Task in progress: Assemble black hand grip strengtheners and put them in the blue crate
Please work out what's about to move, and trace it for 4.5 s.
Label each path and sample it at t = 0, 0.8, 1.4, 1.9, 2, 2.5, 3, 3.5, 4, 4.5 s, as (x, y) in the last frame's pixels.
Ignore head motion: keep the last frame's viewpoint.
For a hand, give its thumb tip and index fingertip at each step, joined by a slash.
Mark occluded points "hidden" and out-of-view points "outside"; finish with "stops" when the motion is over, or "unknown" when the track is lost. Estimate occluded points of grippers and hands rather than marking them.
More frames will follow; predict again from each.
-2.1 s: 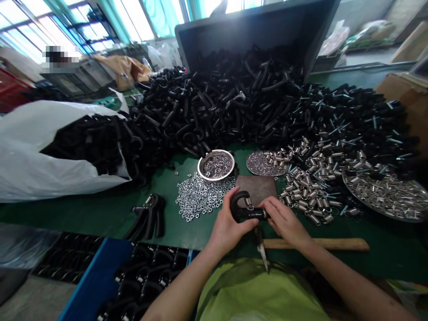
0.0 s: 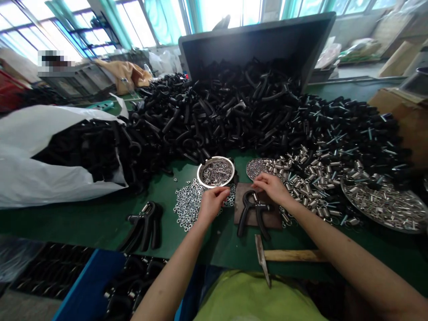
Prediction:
wooden-handled hammer: (302, 256) (302, 256) (298, 215) (312, 245) (306, 235) (330, 264) (324, 255) stops
left hand: (230, 190)/(230, 191) (254, 202)/(252, 204) (254, 207)/(253, 207) (248, 213)/(244, 211) (248, 212)/(245, 212) (248, 211)/(253, 201) (266, 224)/(263, 211) (252, 184)/(253, 180) (256, 173)/(256, 173) (250, 182)/(248, 182)
right hand: (255, 181)/(252, 183) (272, 229)/(273, 226) (289, 205)/(278, 193) (300, 216)/(292, 210) (293, 216)/(284, 207) (307, 258)/(290, 240) (292, 221)/(282, 215) (262, 171)/(261, 174) (268, 179)/(265, 178) (260, 193)/(259, 193)

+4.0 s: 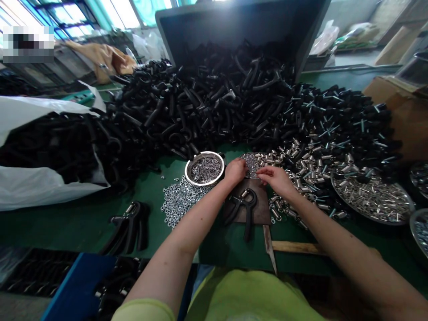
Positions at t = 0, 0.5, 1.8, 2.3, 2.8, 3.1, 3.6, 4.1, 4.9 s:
black hand grip strengthener: (243, 208) (243, 208) (246, 207) (246, 208) (247, 207) (244, 208) (244, 208) (224, 200) (124, 221)
wooden-handled hammer: (310, 249) (310, 249) (320, 254) (284, 213) (290, 217) (292, 231) (287, 221) (298, 237) (292, 245)
left hand: (247, 168)/(247, 168) (239, 179)/(237, 178) (246, 203)/(243, 197) (246, 203)/(242, 198) (246, 204)/(242, 198) (240, 215)/(234, 206) (238, 215)/(236, 214) (216, 209)/(212, 209) (204, 162)/(206, 160)
right hand: (258, 175)/(256, 174) (250, 190)/(249, 190) (301, 254)/(297, 248) (273, 202)/(264, 190) (281, 206)/(271, 191) (282, 226)/(270, 207) (274, 215)/(265, 197) (283, 233)/(272, 215) (279, 238)/(269, 229)

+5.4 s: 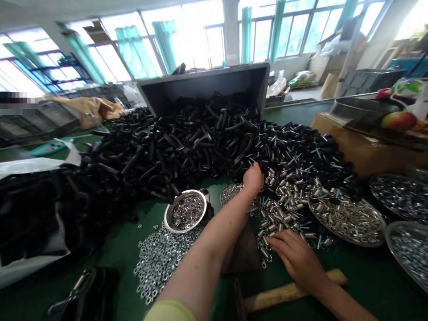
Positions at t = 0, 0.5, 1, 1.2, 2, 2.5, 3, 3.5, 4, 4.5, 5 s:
straight black grip handle: (258, 169) (223, 210) (170, 279) (193, 264) (195, 259) (201, 257) (198, 280) (210, 281) (225, 291) (226, 297) (227, 285)
steel coil spring: hidden (276, 217) (289, 221) (286, 225) (247, 268) (244, 270) (227, 278) (232, 270) (231, 271) (230, 264) (227, 249)
left hand: (264, 175)/(260, 168) (223, 214)/(223, 204) (185, 272)/(184, 270) (187, 265)/(189, 262) (187, 261)/(193, 255) (192, 256)/(199, 243) (224, 281)/(222, 268) (228, 279)/(227, 279) (244, 285)/(241, 281) (237, 286)/(234, 293) (222, 252)/(239, 266)
right hand: (280, 245)/(268, 240) (278, 220)/(278, 219) (290, 216)/(290, 214) (282, 226)/(284, 224) (247, 263)/(247, 258) (245, 262)/(245, 258) (229, 281)/(229, 273) (232, 269)/(230, 260) (232, 272)/(224, 270) (256, 217)/(256, 220) (230, 260)/(229, 259)

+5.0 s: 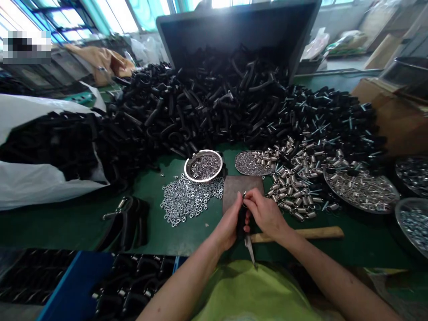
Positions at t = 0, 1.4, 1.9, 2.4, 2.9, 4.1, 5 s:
straight black grip handle: (241, 218) (232, 218) (235, 219) (229, 215) (225, 203) (236, 206) (236, 207)
steel coil spring: (243, 194) (228, 194) (228, 193) (222, 193) (223, 185) (240, 196) hidden
adjusting screw with black knob: hidden (294, 168) (241, 202) (238, 202) (235, 198) hidden hidden
left hand: (239, 195)/(252, 209) (231, 197)/(237, 204) (232, 197)/(235, 203) (229, 197)/(230, 202) (228, 194)/(224, 192) (243, 215)/(234, 197) (242, 215)/(234, 199)
right hand: (246, 201)/(244, 202) (294, 174)/(287, 170) (239, 204)/(236, 200) (239, 203)/(237, 197) (238, 193)/(237, 196) (209, 164)/(204, 164) (236, 192)/(238, 196)

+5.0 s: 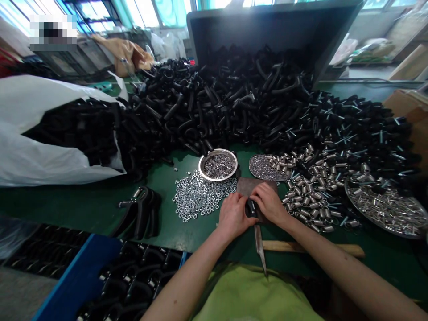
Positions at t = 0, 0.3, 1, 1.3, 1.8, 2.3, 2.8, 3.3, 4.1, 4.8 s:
wooden-handled hammer: (304, 248) (304, 248) (304, 248) (304, 248) (304, 248) (304, 248) (311, 245) (319, 206) (308, 254) (308, 254)
straight black grip handle: (250, 210) (250, 211) (249, 205) (237, 205) (239, 207) (251, 205) (250, 204) (251, 203) (252, 205) (269, 214)
steel coil spring: hidden hidden (256, 194) (244, 186) (249, 188) (259, 193) (259, 194) (259, 193) hidden hidden
left hand: (256, 219)/(249, 202) (257, 220)/(252, 195) (260, 211)/(251, 193) (236, 185)/(241, 192) (241, 189)/(247, 193) (258, 216)/(255, 192) (256, 215)/(251, 196) (257, 216)/(251, 195) (256, 218)/(251, 198) (207, 141)/(204, 142)
right hand: (251, 195)/(252, 199) (252, 198)/(252, 200) (267, 165)/(265, 166) (257, 190)/(256, 191) (253, 194)/(253, 196) (266, 201)/(262, 198) (292, 243)/(285, 238) (296, 201)/(287, 186) (262, 201)/(257, 191) (260, 196)/(261, 198)

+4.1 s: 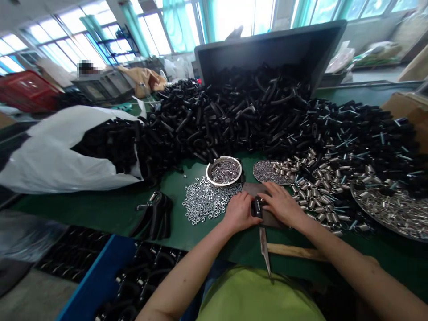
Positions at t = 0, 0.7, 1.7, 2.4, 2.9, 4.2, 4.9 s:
straight black grip handle: (257, 209) (273, 217) (277, 222) (271, 222) (268, 225) (266, 214) (267, 216)
hooked black grip handle: hidden (210, 152) (244, 216) (248, 218) (248, 217) (249, 211) (249, 213)
left hand: (260, 220)/(255, 201) (213, 150)/(210, 151) (270, 227)/(258, 212) (266, 227)/(253, 189) (266, 226)/(253, 195) (225, 173)/(224, 173) (254, 199)/(253, 197)
right hand: (266, 204)/(260, 195) (264, 199)/(265, 202) (263, 208)/(259, 214) (255, 208)/(252, 214) (254, 205)/(256, 209) (243, 169)/(240, 168) (253, 192)/(249, 187)

